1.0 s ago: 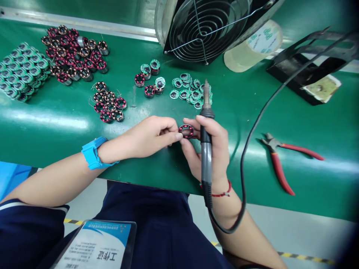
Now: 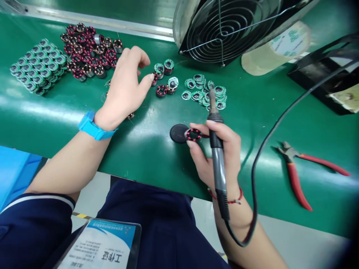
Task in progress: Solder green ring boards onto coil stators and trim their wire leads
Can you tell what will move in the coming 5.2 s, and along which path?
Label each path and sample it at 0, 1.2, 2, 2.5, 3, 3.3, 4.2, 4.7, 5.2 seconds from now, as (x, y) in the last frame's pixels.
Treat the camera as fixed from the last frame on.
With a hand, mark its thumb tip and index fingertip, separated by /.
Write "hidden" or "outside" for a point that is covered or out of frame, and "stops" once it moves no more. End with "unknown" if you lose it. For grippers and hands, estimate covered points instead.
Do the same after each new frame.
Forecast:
soldering iron: (217, 149) (195, 144) (202, 145) (199, 141) (201, 141) (203, 141) (234, 144) (243, 144) (213, 141)
red-wound coil stator: (193, 134) (180, 133) (181, 134) (184, 129) (185, 130) (185, 131) (206, 128) (185, 132) (179, 131)
red-wound coil stator: (154, 78) (137, 107) stops
green ring board: hidden hidden hidden hidden hidden hidden (212, 126) (215, 131) (187, 130)
left hand: (151, 79)/(153, 71) (170, 139)/(176, 128) (177, 134)/(179, 133) (177, 122)/(182, 124) (176, 139)/(179, 127) (176, 139)/(179, 127) (209, 123)/(209, 121) (180, 135)/(187, 130) (172, 130)/(177, 127)
right hand: (187, 143)/(204, 121) (177, 139)/(180, 121) (181, 139)/(187, 120) (184, 136)/(184, 118) (182, 136)/(187, 120) (181, 138)/(186, 122) (201, 137)/(233, 114) (208, 138)/(236, 114) (187, 137)/(198, 114)

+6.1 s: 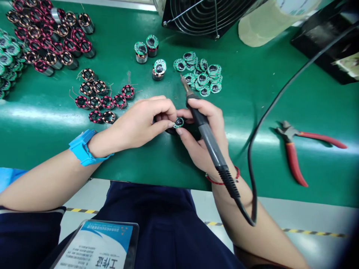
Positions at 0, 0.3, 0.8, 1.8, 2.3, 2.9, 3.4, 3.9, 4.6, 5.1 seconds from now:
soldering iron: (206, 131) (204, 133) (201, 135) (258, 149) (252, 149) (216, 137) (198, 134) (204, 143) (254, 159) (251, 156)
left hand: (169, 122)/(171, 126) (171, 123)/(173, 125) (168, 120)/(170, 124) (165, 122)/(165, 127) (164, 123)/(167, 128) (164, 123)/(167, 129) (169, 127)/(171, 129) (167, 122)/(168, 127) (165, 121)/(164, 128) (165, 122)/(165, 128)
right hand: (177, 130)/(187, 102) (177, 129)/(187, 107) (179, 126)/(182, 108) (243, 143)/(224, 128) (237, 145)/(225, 123) (197, 130)/(208, 106) (179, 132)/(181, 107) (185, 134)/(185, 112) (245, 155)/(227, 129) (240, 152)/(226, 129)

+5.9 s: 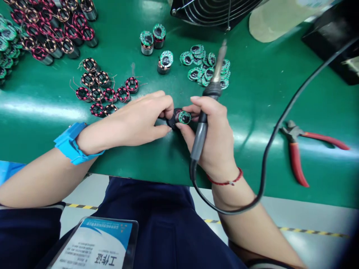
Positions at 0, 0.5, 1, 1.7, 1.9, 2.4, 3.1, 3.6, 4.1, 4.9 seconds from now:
soldering iron: (204, 120) (206, 125) (219, 138) (276, 146) (272, 145) (253, 140) (224, 128) (235, 131) (219, 131) (231, 128)
red-wound coil stator: (179, 117) (183, 120) (182, 120) (181, 120) (182, 120) (182, 119) (182, 118) (186, 110) (186, 122) (149, 56)
green ring board: (185, 117) (186, 117) (184, 116) (184, 117) (184, 117) (185, 117) (196, 120) (199, 121) (189, 122) (148, 50)
left hand: (162, 123)/(167, 121) (173, 115)/(178, 118) (174, 114)/(177, 119) (170, 114)/(174, 119) (169, 115)/(173, 120) (169, 115)/(173, 119) (183, 121)/(187, 118) (190, 118)/(202, 106) (189, 115)/(202, 125) (142, 73)/(133, 66)
right hand: (179, 125)/(185, 100) (181, 126)/(193, 98) (196, 127)/(203, 102) (269, 139)/(245, 116) (264, 137)/(238, 118) (223, 124)/(242, 96) (188, 128)/(207, 105) (194, 132)/(220, 110) (183, 130)/(195, 110) (195, 130)/(223, 99)

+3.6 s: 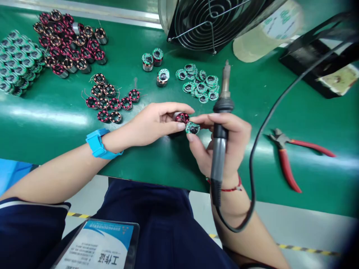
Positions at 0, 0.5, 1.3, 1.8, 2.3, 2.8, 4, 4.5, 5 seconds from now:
soldering iron: (220, 136) (207, 136) (217, 134) (206, 141) (207, 136) (212, 143) (235, 131) (225, 140) (235, 134)
red-wound coil stator: (181, 118) (181, 129) (150, 73) stops
red-wound coil stator: (134, 96) (134, 96) (135, 98) (181, 125) (186, 126) (188, 127) (180, 128) (180, 128) (175, 129)
green ring board: (192, 128) (184, 128) (150, 68) stops
green ring board: hidden hidden hidden hidden hidden hidden hidden (204, 111) (205, 121)
left hand: (184, 125)/(195, 115) (183, 122)/(195, 131) (144, 86)/(137, 81) (197, 128)/(179, 124) (191, 125)/(178, 123) (187, 123)/(176, 126) (182, 72)/(184, 70) (204, 116)/(204, 116) (172, 132)/(178, 126)
right hand: (188, 137)/(206, 118) (179, 135)/(187, 118) (189, 136)/(208, 110) (176, 137)/(188, 113) (177, 137)/(195, 112) (182, 137)/(200, 113) (213, 125)/(228, 103) (194, 134)/(208, 105) (195, 135)/(233, 107)

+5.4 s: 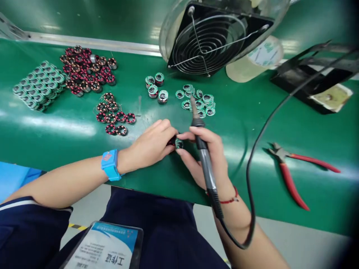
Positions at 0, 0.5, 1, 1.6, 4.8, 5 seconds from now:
soldering iron: (204, 153) (192, 148) (193, 148) (191, 148) (194, 151) (189, 149)
left hand: (172, 143)/(175, 139) (165, 137)/(167, 140) (168, 138)/(171, 141) (170, 137)/(170, 140) (161, 142)/(165, 125) (167, 149)/(162, 146)
right hand: (178, 150)/(189, 129) (175, 148)/(179, 127) (173, 148)/(179, 127) (176, 141)/(176, 129) (180, 146)/(177, 129) (175, 147)/(174, 129)

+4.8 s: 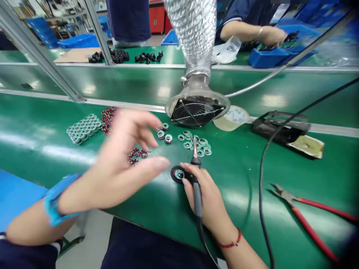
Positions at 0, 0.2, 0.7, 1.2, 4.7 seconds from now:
soldering iron: (196, 185) (193, 183) (199, 186) (200, 193) (228, 194)
left hand: (170, 168)/(172, 158) (174, 183)/(169, 180) (178, 172)/(178, 175) (174, 171)/(175, 175) (172, 169)/(172, 172)
right hand: (184, 180)/(181, 165) (180, 181)/(179, 164) (184, 182)/(185, 164) (186, 182)/(182, 168) (209, 188)/(214, 175)

